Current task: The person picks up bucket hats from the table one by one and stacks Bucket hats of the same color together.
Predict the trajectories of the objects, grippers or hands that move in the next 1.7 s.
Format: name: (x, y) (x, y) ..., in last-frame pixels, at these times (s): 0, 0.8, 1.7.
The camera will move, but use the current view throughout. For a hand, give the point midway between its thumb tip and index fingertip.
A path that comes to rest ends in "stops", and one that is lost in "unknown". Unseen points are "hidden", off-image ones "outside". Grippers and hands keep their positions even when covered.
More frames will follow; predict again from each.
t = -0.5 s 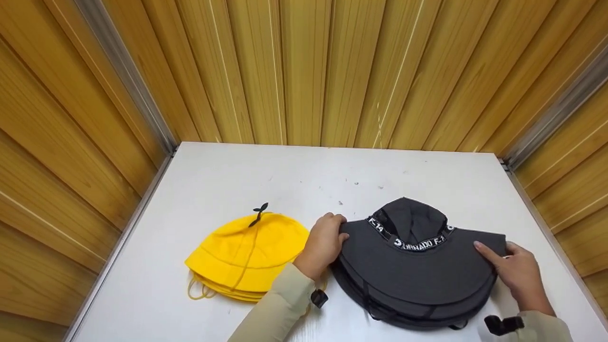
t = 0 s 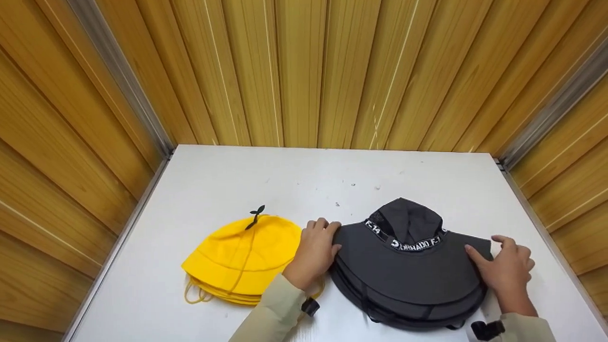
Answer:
stack of black bucket hats: (410, 266) (409, 262) (408, 253)
stack of yellow bucket hats: (250, 259) (254, 257) (258, 245)
left hand: (344, 237) (288, 263) (289, 250)
right hand: (487, 244) (390, 288) (392, 275)

